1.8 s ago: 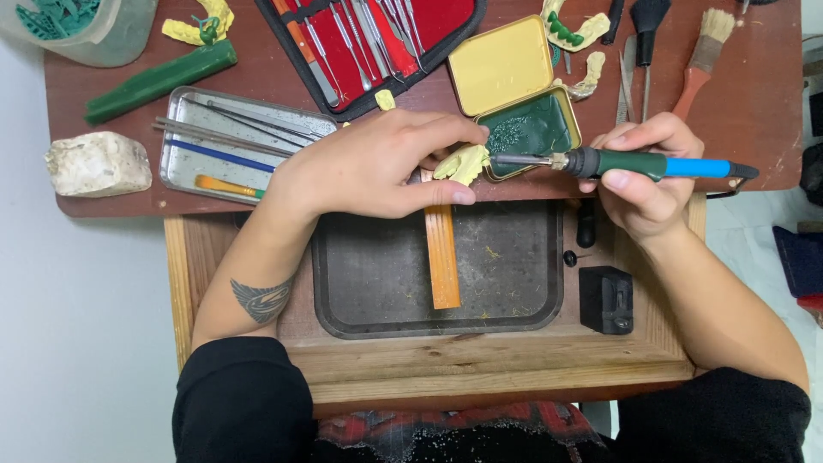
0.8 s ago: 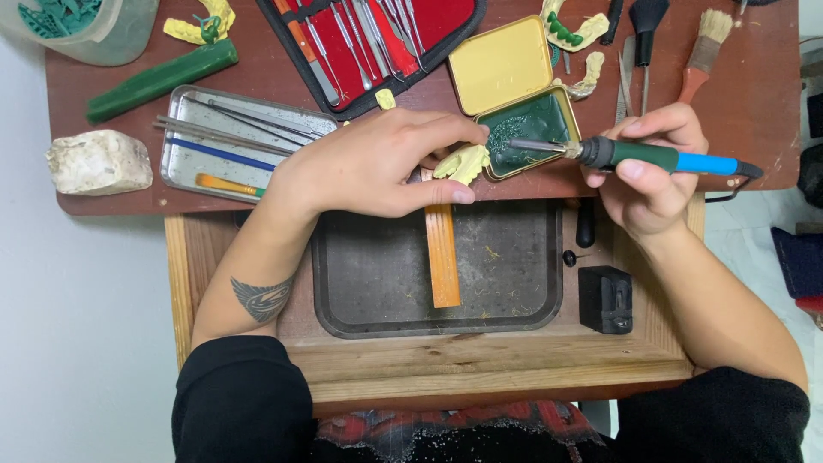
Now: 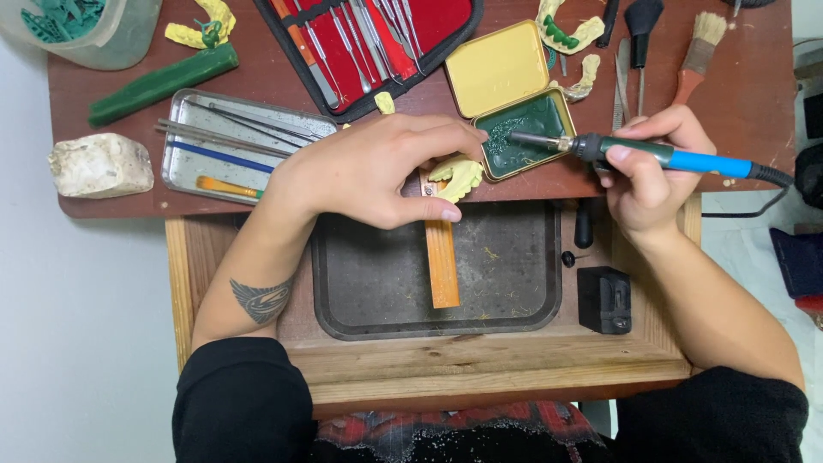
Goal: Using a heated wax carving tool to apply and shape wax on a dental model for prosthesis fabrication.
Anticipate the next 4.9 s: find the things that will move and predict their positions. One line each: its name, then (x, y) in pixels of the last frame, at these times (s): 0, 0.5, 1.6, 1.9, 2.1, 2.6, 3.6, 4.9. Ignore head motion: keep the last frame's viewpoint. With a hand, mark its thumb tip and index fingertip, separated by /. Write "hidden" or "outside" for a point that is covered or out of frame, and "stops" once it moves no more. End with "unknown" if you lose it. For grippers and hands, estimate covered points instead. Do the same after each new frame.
blue and green heated wax pen: (637, 152) (635, 146) (635, 144) (636, 144) (634, 145) (636, 146) (647, 155) (624, 168)
left hand: (457, 218)/(475, 165) (459, 219)/(477, 163) (460, 219)/(478, 163) (459, 218)/(477, 161) (460, 219)/(478, 161) (460, 218)/(479, 161) (462, 214)/(476, 153) (466, 202)/(473, 155)
right hand: (616, 148)/(630, 144) (613, 135)/(625, 140) (610, 132)/(626, 139) (615, 132)/(631, 139) (612, 132)/(627, 139) (615, 133)/(630, 141) (630, 157)/(632, 137) (603, 178)/(608, 154)

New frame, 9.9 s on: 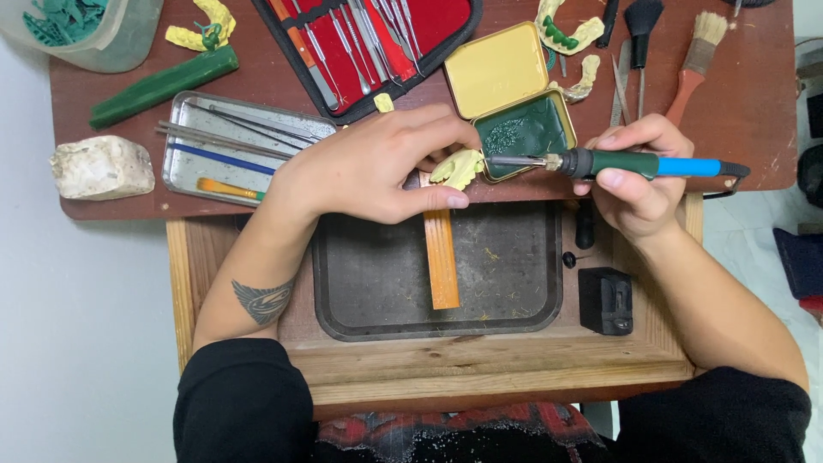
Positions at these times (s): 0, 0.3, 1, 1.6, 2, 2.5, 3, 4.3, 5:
blue and green heated wax pen: (625, 165) (625, 165) (637, 159) (643, 146) (634, 146) stops
left hand: (467, 202)/(472, 157) (465, 202)/(473, 155) (463, 225)/(476, 162) stops
right hand: (604, 173)/(608, 150) (602, 174)/(607, 152) (618, 167)/(622, 143) (620, 144)/(633, 137) (609, 135)/(625, 137) (611, 132)/(626, 138) stops

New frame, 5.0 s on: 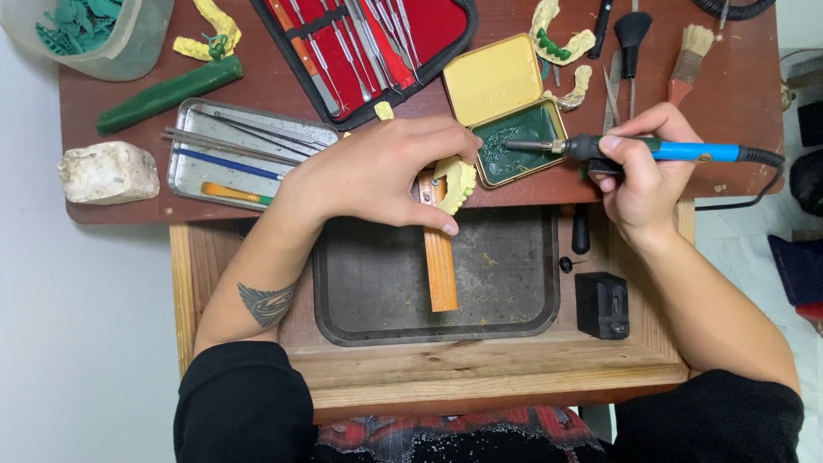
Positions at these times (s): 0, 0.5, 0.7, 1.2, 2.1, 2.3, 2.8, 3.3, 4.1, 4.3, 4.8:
blue and green heated wax pen: (629, 149) (636, 156) (633, 166) (619, 171) (624, 171) (624, 171) (622, 171) (620, 170) (625, 172) (621, 174) (618, 175)
left hand: (457, 233)/(469, 163) (461, 231)/(468, 163) (463, 220)/(464, 160) (463, 215)/(464, 157) (456, 195)/(485, 150) (456, 171)/(468, 157) (451, 160)/(456, 169) (453, 160)/(456, 169) (455, 200)/(463, 170) stops
right hand: (608, 135)/(623, 143) (622, 149)/(626, 147) (617, 174)/(617, 152) (600, 180)/(604, 157) (608, 183)/(605, 157) (607, 182)/(605, 157) (605, 183)/(603, 157) (602, 181)/(601, 158) (611, 185)/(605, 159) (606, 188)/(601, 161) (603, 189)/(598, 160)

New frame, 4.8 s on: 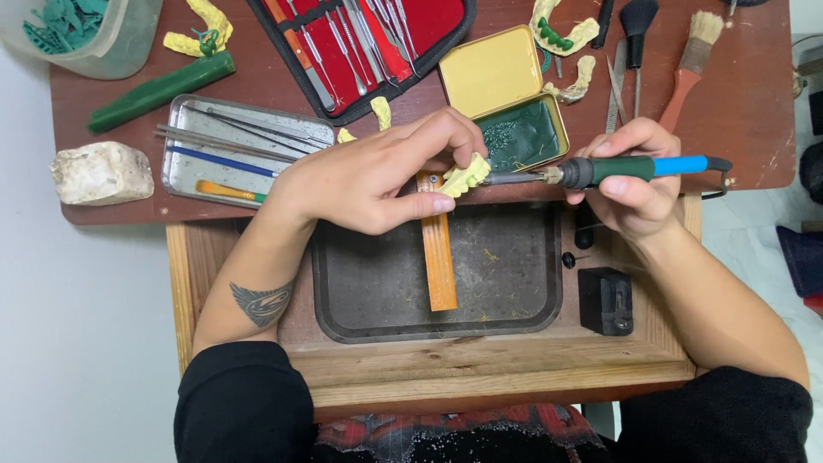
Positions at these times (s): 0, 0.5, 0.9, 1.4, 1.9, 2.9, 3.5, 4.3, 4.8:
left hand: (453, 197)/(460, 170) (453, 200)/(460, 172) (453, 201)/(460, 174) (452, 201)/(458, 174) (452, 203)/(458, 176) (453, 215)/(455, 180) stops

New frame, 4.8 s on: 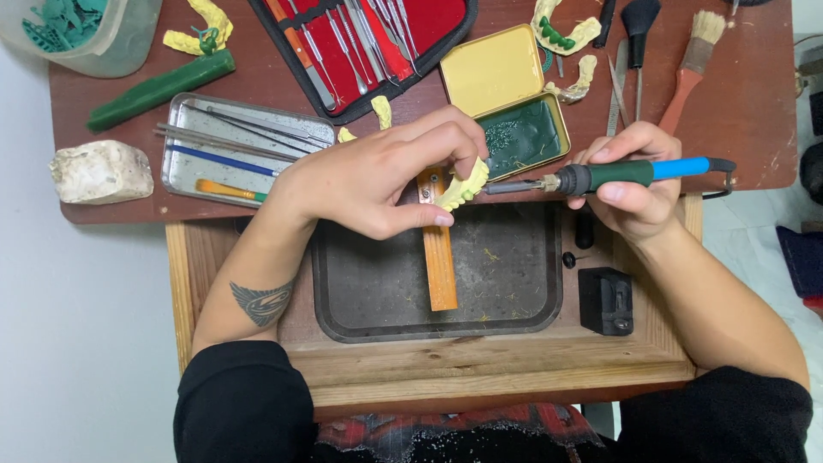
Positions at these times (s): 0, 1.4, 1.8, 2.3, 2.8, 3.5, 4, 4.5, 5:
yellow dental arch model: (468, 186) (468, 188) (468, 187) (466, 175) (466, 173) stops
blue and green heated wax pen: (620, 174) (620, 174) (620, 173) (643, 159) (625, 153) (625, 147) stops
left hand: (453, 218)/(458, 183) (452, 221)/(460, 184) (454, 221)/(459, 184) (462, 223)/(469, 162) (461, 217)/(469, 162) (461, 215)/(469, 158) stops
right hand: (602, 189)/(601, 161) (602, 188)/(601, 161) (603, 188)/(601, 161) (622, 166)/(630, 144) (597, 143)/(609, 143) (601, 135)/(613, 143) stops

